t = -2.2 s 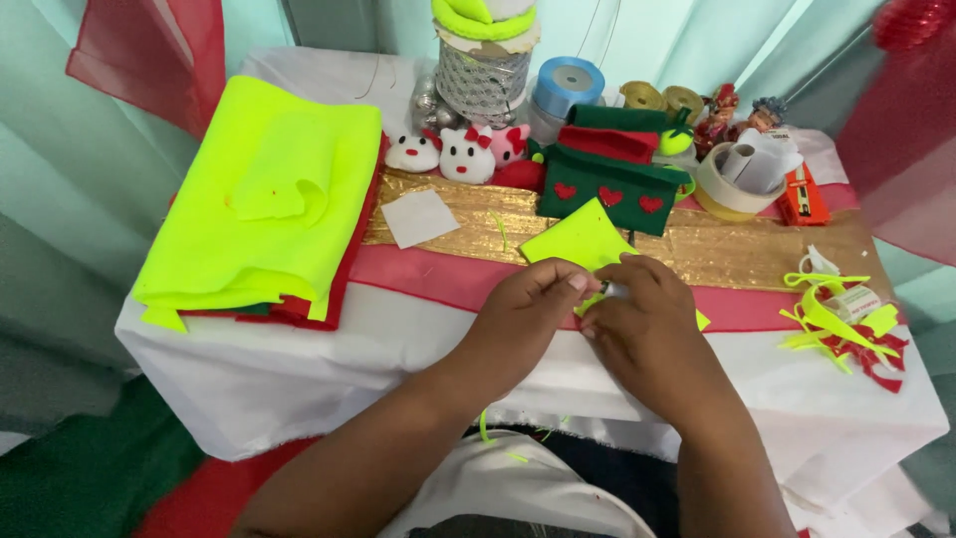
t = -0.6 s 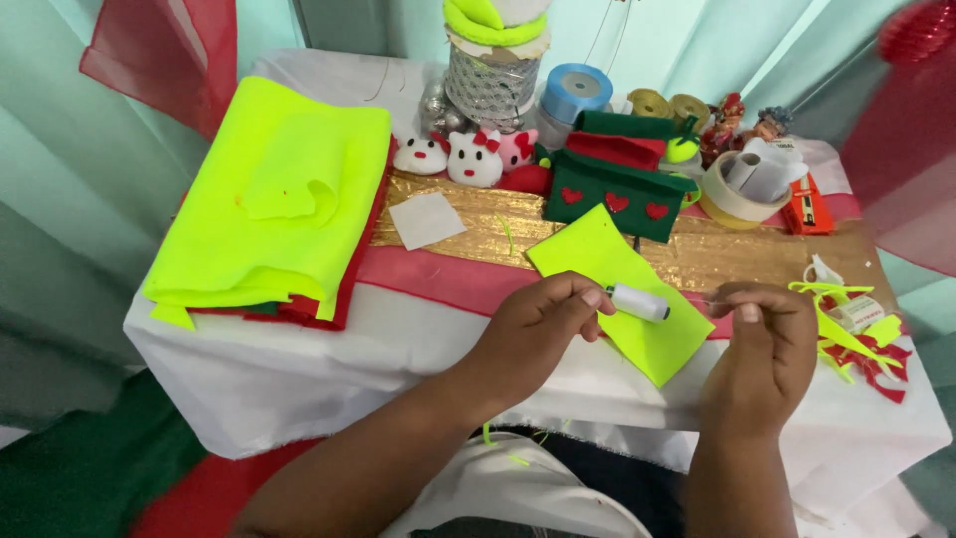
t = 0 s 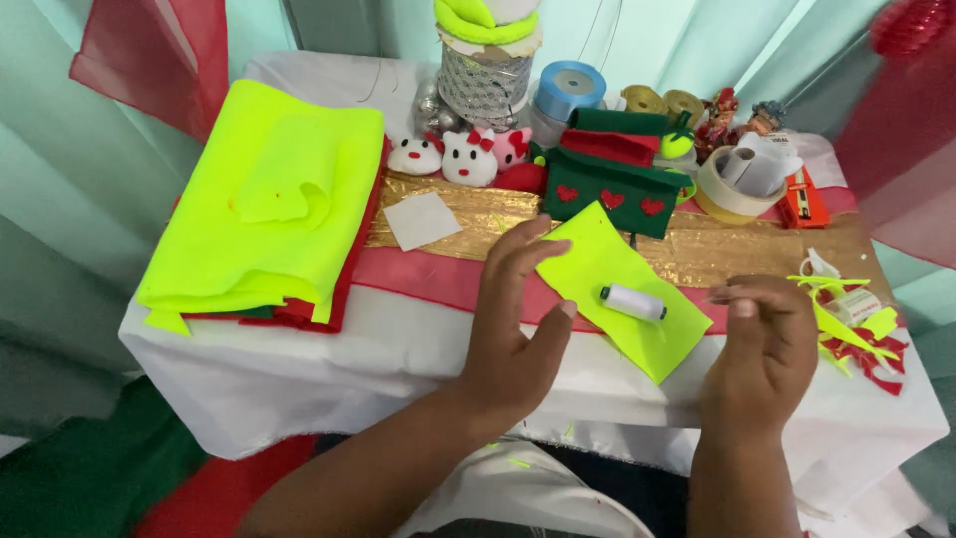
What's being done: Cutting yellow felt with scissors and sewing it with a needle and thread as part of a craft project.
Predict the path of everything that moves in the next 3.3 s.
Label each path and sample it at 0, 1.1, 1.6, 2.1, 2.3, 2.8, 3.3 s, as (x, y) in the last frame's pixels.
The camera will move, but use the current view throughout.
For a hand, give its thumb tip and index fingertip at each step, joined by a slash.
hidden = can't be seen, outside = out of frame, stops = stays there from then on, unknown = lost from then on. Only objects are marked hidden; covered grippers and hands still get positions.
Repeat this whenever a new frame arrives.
needle with white thread: (708, 299) (844, 220) (835, 275) (827, 324) (824, 342) (658, 316) (646, 319)
left hand: (565, 306)/(570, 251) (567, 257)/(585, 277) (554, 256)/(574, 273) (571, 269)/(561, 226) (559, 275)/(523, 193) (580, 288)/(591, 285) (635, 349)/(636, 302)
right hand: (747, 295)/(734, 294) (885, 229)/(883, 232) unknown

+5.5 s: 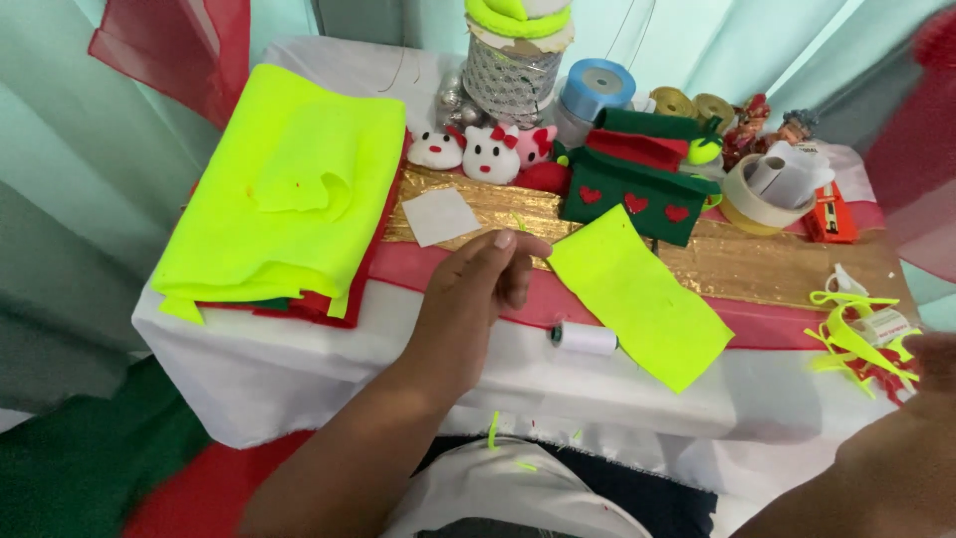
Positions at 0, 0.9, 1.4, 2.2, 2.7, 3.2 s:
left hand: (507, 235)/(547, 245) (657, 398)/(671, 334) (574, 290)/(587, 305) (444, 232)/(459, 244) (432, 226)/(452, 231) (454, 259)/(450, 196)
right hand: (913, 347)/(904, 343) (730, 343)/(726, 345) (802, 295)/(796, 292) unknown

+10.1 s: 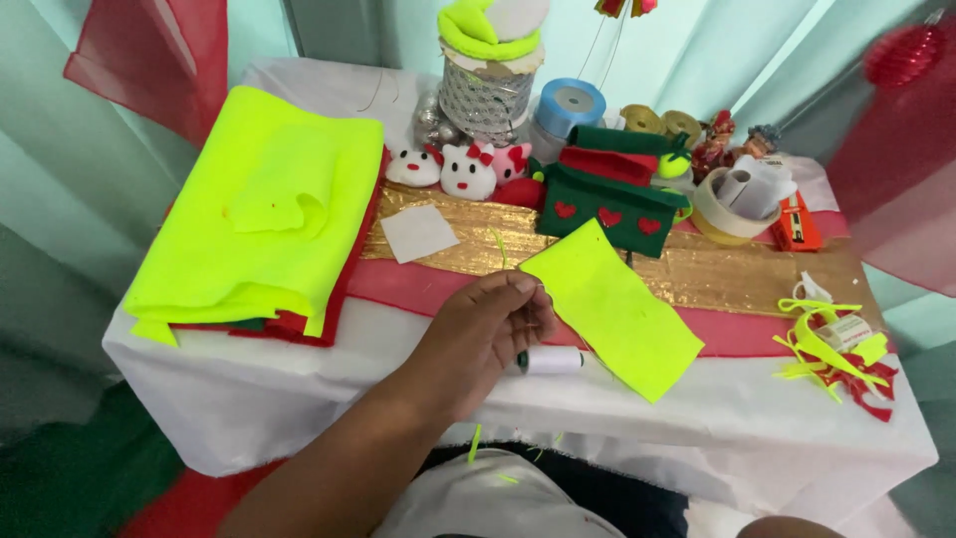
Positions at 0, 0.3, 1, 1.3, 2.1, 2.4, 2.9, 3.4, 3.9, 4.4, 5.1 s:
small neon yellow felt rectangle: (611, 306) (611, 306) (611, 306) (611, 306) (625, 267) (557, 254) (533, 287) stops
black-handled scissors: hidden hidden hidden hidden (622, 306) (622, 306) (641, 309) (655, 300) (687, 312) (624, 363) (624, 359)
left hand: (526, 284)/(546, 299) (529, 287)/(549, 301) (531, 287)/(549, 302) (535, 287)/(552, 304) (536, 299)/(553, 316) (550, 314)/(566, 341) (547, 300)/(566, 318) (542, 292)/(570, 306) (553, 317)/(582, 303) (561, 319)/(586, 305) (559, 322)/(589, 307)

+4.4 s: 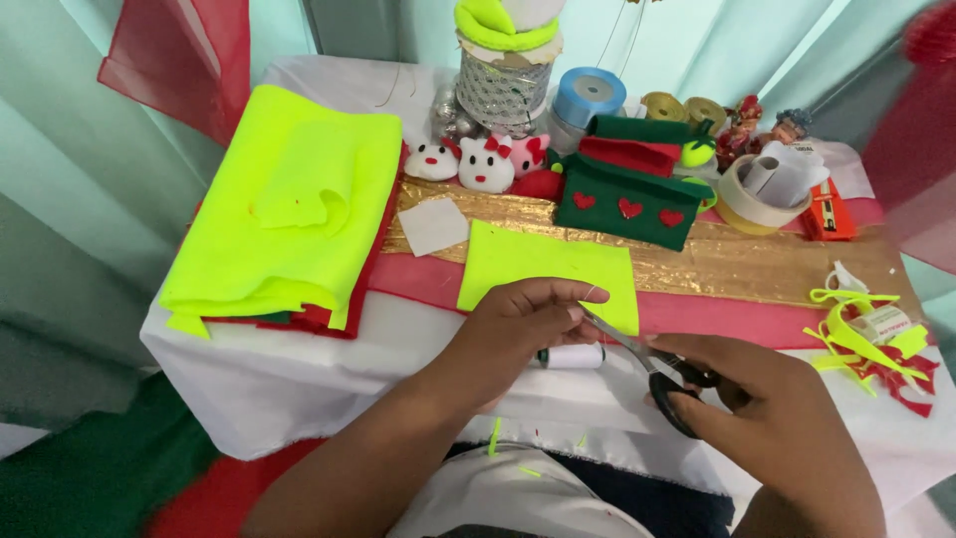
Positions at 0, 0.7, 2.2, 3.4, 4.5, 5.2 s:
black-handled scissors: (645, 354) (645, 350) (682, 296) stops
left hand: (579, 309)/(605, 295) (578, 313)/(609, 298) (579, 301)/(600, 307) (606, 296)/(611, 338) (598, 320)/(599, 337) (591, 313)/(600, 328)
right hand: (678, 403)/(660, 341) (675, 395)/(661, 337) (692, 322)/(690, 282) (623, 339)/(621, 334) (630, 340)/(630, 334) (626, 337)/(622, 332)

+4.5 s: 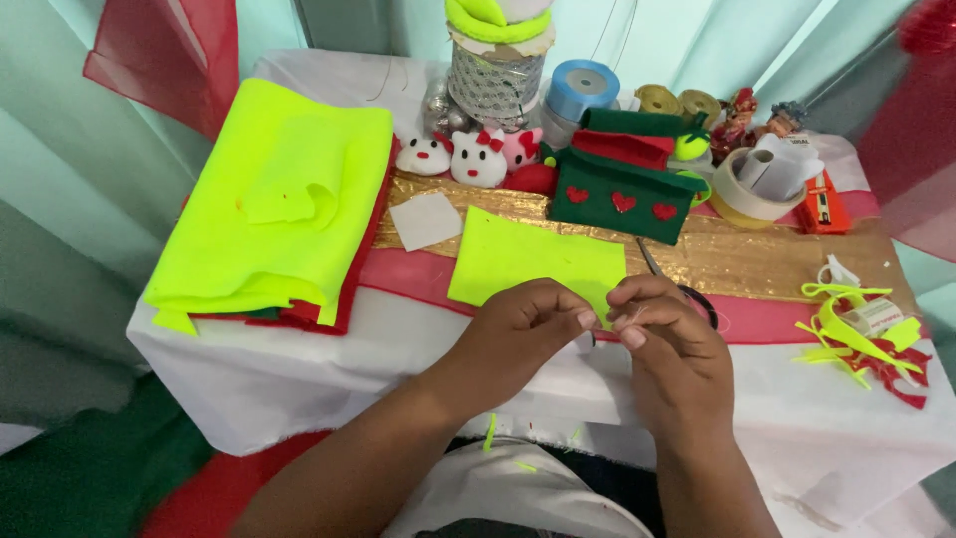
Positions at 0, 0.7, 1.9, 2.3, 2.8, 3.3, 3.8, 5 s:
right hand: (623, 333)/(623, 327) (620, 330)/(616, 325) (607, 320)/(609, 311) (611, 313)/(597, 316) (614, 326)/(606, 327) (610, 329)/(601, 325) (605, 335)/(598, 335) (617, 323)/(607, 322)

